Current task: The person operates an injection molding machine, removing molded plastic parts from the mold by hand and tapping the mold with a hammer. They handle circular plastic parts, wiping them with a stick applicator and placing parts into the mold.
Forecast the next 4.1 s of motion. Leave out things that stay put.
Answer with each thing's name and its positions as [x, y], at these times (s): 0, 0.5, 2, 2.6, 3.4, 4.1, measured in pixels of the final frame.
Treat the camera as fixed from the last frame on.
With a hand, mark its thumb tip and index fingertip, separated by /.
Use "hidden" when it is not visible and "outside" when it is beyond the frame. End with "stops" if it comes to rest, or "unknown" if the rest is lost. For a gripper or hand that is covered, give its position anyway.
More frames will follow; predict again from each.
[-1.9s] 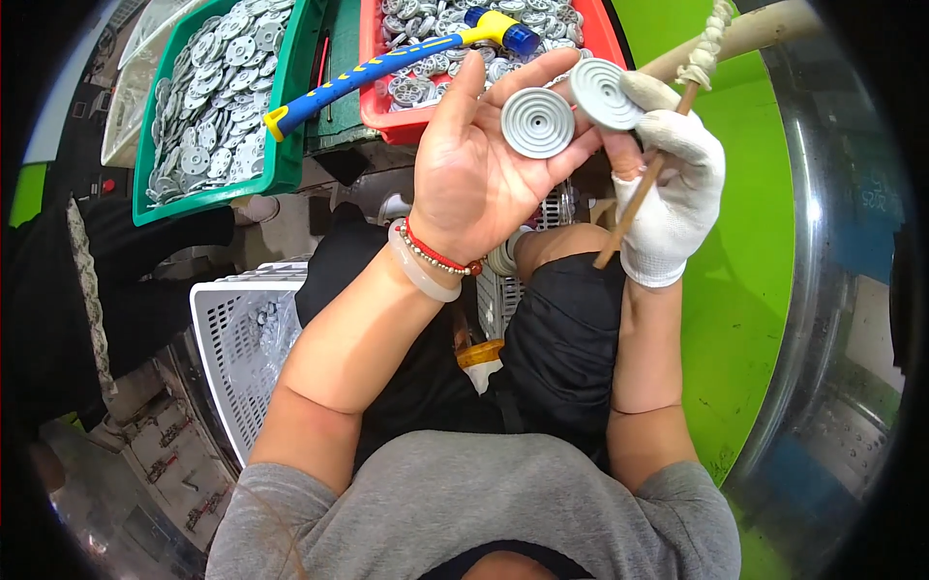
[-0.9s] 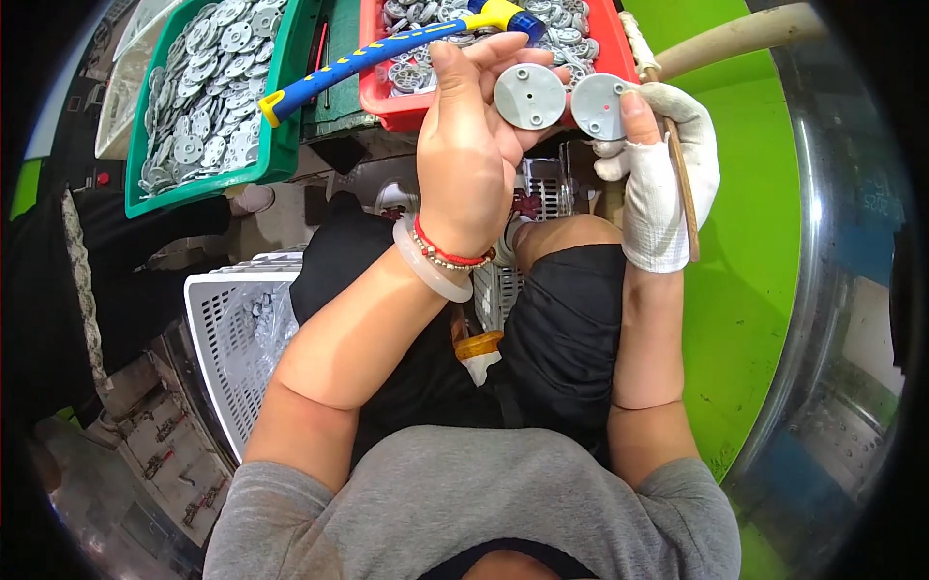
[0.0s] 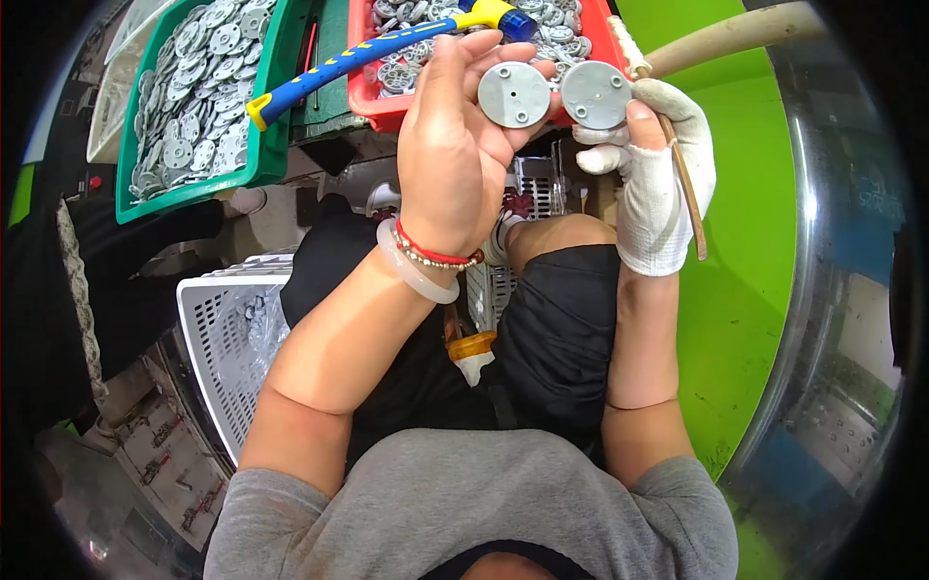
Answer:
gray ribbed plastic disc: [514, 94] [463, 121] [472, 135] [500, 94] [458, 127] [326, 208]
gray ribbed plastic disc: [595, 96] [612, 95] [597, 102] [606, 93] [541, 103] [337, 196]
wooden stick applicator with cloth tip: [668, 133] [678, 136] [676, 128] [679, 134] [625, 133] [592, 86]
left hand: [433, 43]/[496, 37] [434, 58]/[509, 13] [440, 67]/[500, 114] [440, 55]/[505, 52] [417, 34]/[474, 39] [285, 142]/[303, 191]
right hand: [639, 102]/[636, 89] [651, 105]/[649, 89] [638, 94]/[640, 96] [642, 92]/[647, 89] [567, 152]/[597, 131] [591, 75]/[590, 64]

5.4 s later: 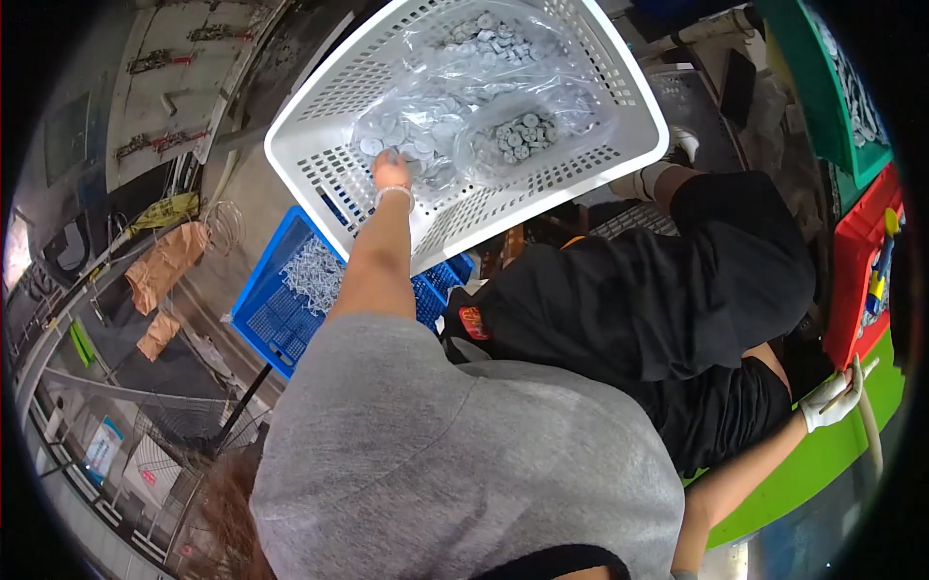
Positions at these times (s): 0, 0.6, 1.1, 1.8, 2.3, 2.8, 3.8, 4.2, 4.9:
wooden stick applicator with cloth tip: [862, 377] [859, 388] [872, 320] stops
green sliding machine door with window: [798, 515] [798, 515] [798, 515] [798, 515] [776, 544] [769, 558] hidden hidden hidden
left hand: [407, 156]/[386, 153] [387, 203]/[387, 204] [407, 154]/[396, 138] unknown
right hand: [852, 370]/[858, 353] [850, 373]/[855, 362] [850, 332]/[861, 322] outside outside outside unknown

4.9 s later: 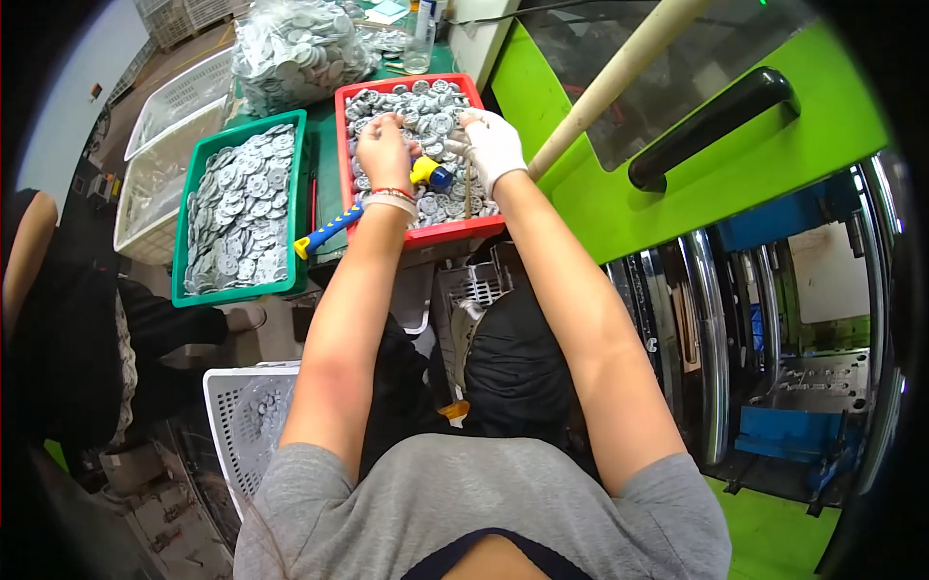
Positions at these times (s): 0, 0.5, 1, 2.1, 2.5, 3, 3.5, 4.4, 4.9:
handful of small gray round inserts: [407, 139] [423, 145] hidden hidden hidden [706, 348] [683, 318] [534, 333] [573, 337]
small gray round insert: hidden hidden hidden [618, 282] [761, 293] [745, 319] [817, 269] [826, 215] hidden
left hand: [395, 114]/[405, 117] [441, 139]/[437, 132] [448, 132]/[450, 141] [535, 478]/[528, 470] [587, 360]/[589, 340] [738, 303]/[730, 312] [710, 276]/[708, 291] [543, 306]/[552, 314] [587, 304]/[594, 315]
right hand: [467, 115]/[459, 115] [467, 120]/[466, 120] [477, 129]/[473, 131] [617, 291]/[614, 272] [765, 301]/[763, 288] [767, 343]/[762, 296] [813, 278]/[817, 263] [820, 216]/[831, 214] [822, 227]/[831, 224]

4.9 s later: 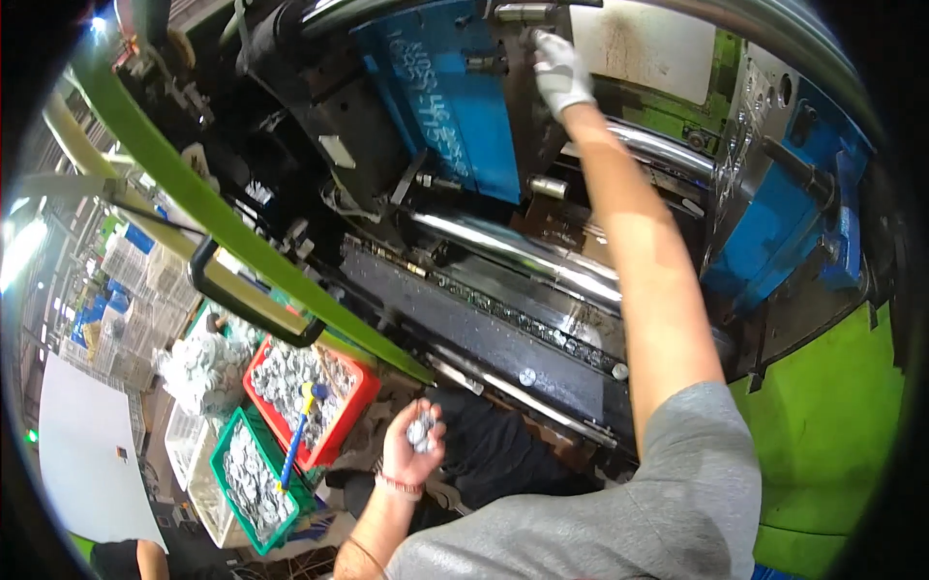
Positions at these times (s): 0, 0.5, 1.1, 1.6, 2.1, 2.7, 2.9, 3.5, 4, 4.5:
handful of small gray round inserts: [421, 432] [428, 377] [420, 380] [420, 438] [401, 455] [408, 462] [404, 426] [388, 406] [388, 417] [408, 472]
small gray round insert: hidden [420, 364] [409, 326] [558, 75] [543, 68] hidden hidden hidden hidden hidden
small gray round insert: hidden hidden hidden hidden hidden hidden hidden [368, 377] [384, 374] [553, 103]
left hand: [413, 402]/[422, 405] [376, 322]/[425, 325] [395, 333]/[425, 339] [414, 406]/[424, 408] [391, 427]/[399, 427] [399, 432]/[407, 433] [379, 394]/[404, 397] [357, 377]/[369, 350] [372, 375]/[391, 383] [401, 454]/[406, 455]
right hand: [540, 52]/[542, 35] [431, 375]/[409, 354] [418, 350]/[398, 320] [552, 83]/[557, 69] [541, 76]/[543, 58] [542, 80]/[539, 65] [548, 89]/[546, 70] [393, 374]/[387, 360] [404, 379]/[382, 356] [549, 111]/[553, 95]

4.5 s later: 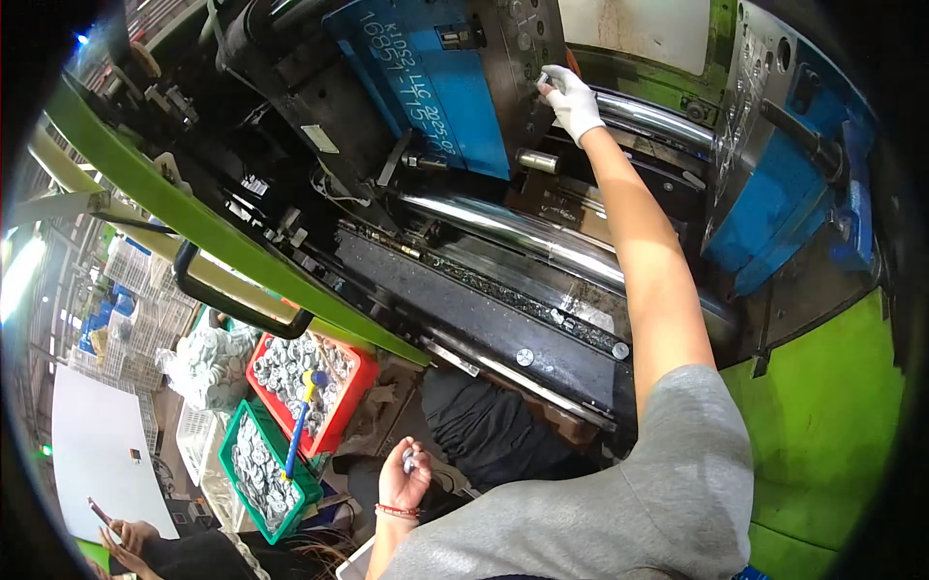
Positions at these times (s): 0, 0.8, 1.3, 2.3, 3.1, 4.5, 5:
handful of small gray round inserts: [409, 460] [403, 459] [408, 446] [402, 409] [394, 416] [442, 415] [440, 420]
small gray round insert: hidden hidden hidden [374, 376] [384, 357] outside [548, 0]
left hand: [402, 441]/[407, 442] [397, 441]/[402, 441] [391, 422]/[405, 423] [384, 390]/[380, 345] [384, 370]/[402, 376] [437, 392]/[442, 408] [434, 394]/[441, 412]
right hand: [540, 86]/[544, 70] [535, 79]/[535, 62] [550, 87]/[539, 70] [398, 370]/[376, 371] [394, 365]/[376, 346] [539, 7]/outside [539, 4]/outside

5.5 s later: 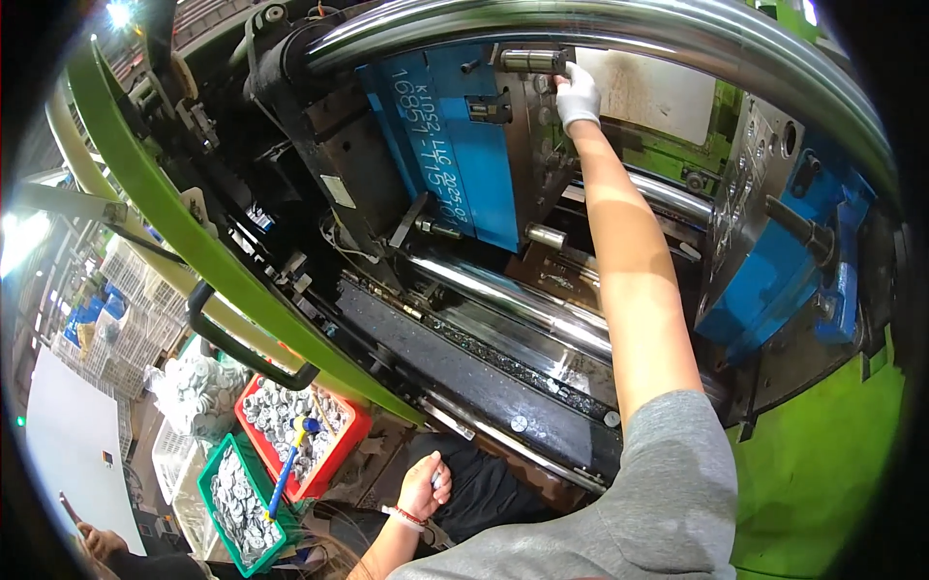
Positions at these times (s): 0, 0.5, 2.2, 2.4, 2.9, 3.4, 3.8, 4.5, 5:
handful of small gray round inserts: [438, 477] [438, 479] [441, 479] [442, 478] [440, 478] [443, 477] [449, 464] [389, 464] hidden
small gray round insert: hidden hidden hidden hidden hidden hidden hidden [377, 411] [396, 407]
left hand: [434, 455]/[439, 471] [435, 455]/[441, 471] [437, 452]/[441, 471] [436, 456]/[441, 472] [437, 453]/[442, 470] [438, 453]/[443, 469] [430, 436]/[447, 453] [355, 418]/[406, 420] [386, 410]/[410, 422]
right hand: [558, 75]/[564, 65] [558, 74]/[566, 63] [550, 65]/[564, 52] [554, 74]/[560, 68] [553, 69]/[559, 63] [554, 67]/[558, 61] [540, 143]/[535, 124] [381, 416]/[377, 402] [399, 426]/[382, 399]

